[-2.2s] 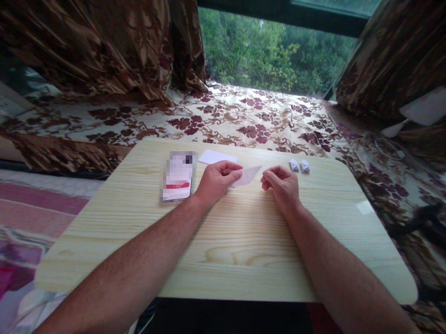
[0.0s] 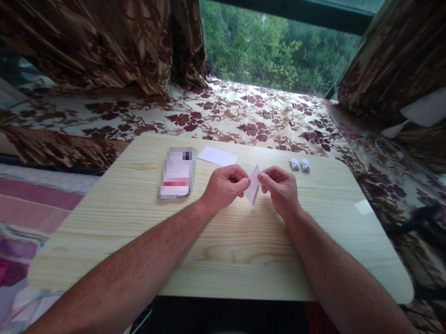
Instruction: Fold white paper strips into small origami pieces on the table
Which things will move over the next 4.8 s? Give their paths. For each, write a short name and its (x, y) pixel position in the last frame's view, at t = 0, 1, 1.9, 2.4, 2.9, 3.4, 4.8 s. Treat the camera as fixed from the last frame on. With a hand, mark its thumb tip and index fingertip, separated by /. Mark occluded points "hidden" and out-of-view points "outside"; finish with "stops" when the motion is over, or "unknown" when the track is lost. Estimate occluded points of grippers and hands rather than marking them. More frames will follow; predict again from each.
small folded white paper: (254, 185) (253, 182) (252, 173) (249, 171) (251, 175) stops
left hand: (251, 181)/(249, 183) (248, 178)/(247, 181) (250, 175)/(247, 173) (244, 171)/(244, 170) (247, 177)/(250, 175) (248, 179)/(251, 179) (251, 176)/(251, 173)
right hand: (259, 174)/(260, 179) (254, 178)/(258, 185) (249, 184)/(247, 182) (253, 183)/(256, 172) (253, 183)/(251, 177) (255, 182)/(250, 181) (253, 183)/(249, 180)

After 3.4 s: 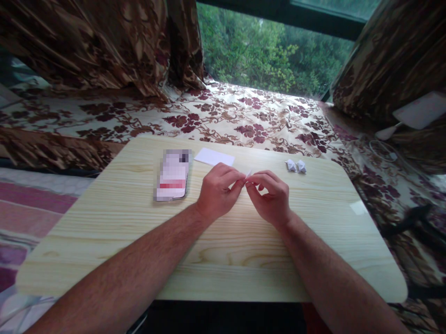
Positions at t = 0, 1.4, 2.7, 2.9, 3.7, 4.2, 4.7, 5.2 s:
small folded white paper: (247, 178) (246, 180) (244, 181) (244, 184) (242, 190) stops

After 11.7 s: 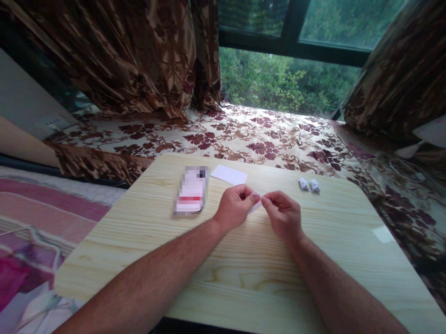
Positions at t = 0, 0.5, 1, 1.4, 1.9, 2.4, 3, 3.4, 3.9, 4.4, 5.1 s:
small folded white paper: (256, 204) (256, 204) (254, 207) (253, 207) (253, 208) (253, 208) (255, 210) (254, 192) (260, 193) stops
left hand: (260, 196)/(256, 201) (260, 196)/(257, 200) (261, 194)/(258, 198) (260, 194)/(256, 200) (259, 194)/(255, 200) (260, 195)/(258, 195) (259, 197)/(258, 194) (252, 188)/(249, 179) (253, 193)/(254, 182) (255, 196)/(256, 186) (255, 197)/(256, 189)
right hand: (263, 199)/(263, 202) (263, 199)/(263, 202) (263, 200)/(263, 203) (262, 200)/(262, 205) (262, 201)/(262, 205) (263, 200)/(262, 203) (262, 199)/(262, 202) (264, 196)/(265, 192) (262, 199)/(265, 187) (268, 194)/(267, 190) (272, 192)/(272, 191)

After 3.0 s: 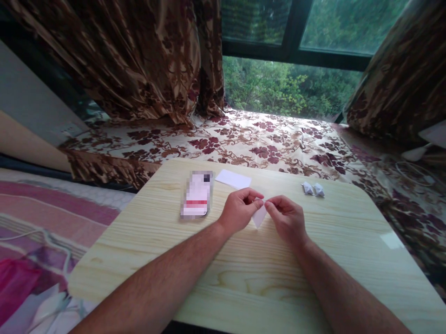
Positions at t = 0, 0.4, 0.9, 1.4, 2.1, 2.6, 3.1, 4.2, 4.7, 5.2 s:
small folded white paper: (260, 214) (259, 196) (264, 197) (264, 200) (265, 200) (267, 201) stops
left hand: (264, 202)/(263, 199) (256, 192)/(253, 184) (257, 197)/(258, 186) (260, 200)/(261, 191) (260, 201)/(260, 194) (261, 202)/(262, 198) (262, 200)/(263, 198) (263, 200)/(263, 199) (262, 201)/(262, 202) (262, 200)/(260, 204)
right hand: (267, 203)/(266, 207) (269, 201)/(269, 196) (266, 203)/(270, 192) (273, 198)/(272, 194) (276, 196)/(276, 196) (276, 196)/(278, 196) (275, 198)/(276, 197) (273, 203)/(276, 199) (273, 202)/(275, 198) (274, 201)/(280, 190)

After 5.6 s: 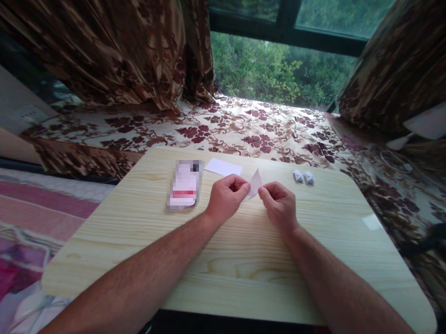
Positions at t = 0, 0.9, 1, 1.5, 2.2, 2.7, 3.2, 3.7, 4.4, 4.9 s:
right hand: (260, 189)/(261, 195) (259, 191)/(260, 195) (259, 192)/(260, 195) (260, 190)/(261, 195) (261, 190)/(262, 194) (259, 193)/(260, 197) (260, 192)/(260, 198) (257, 194)/(261, 201) (256, 194)/(259, 203) (256, 193)/(262, 206)

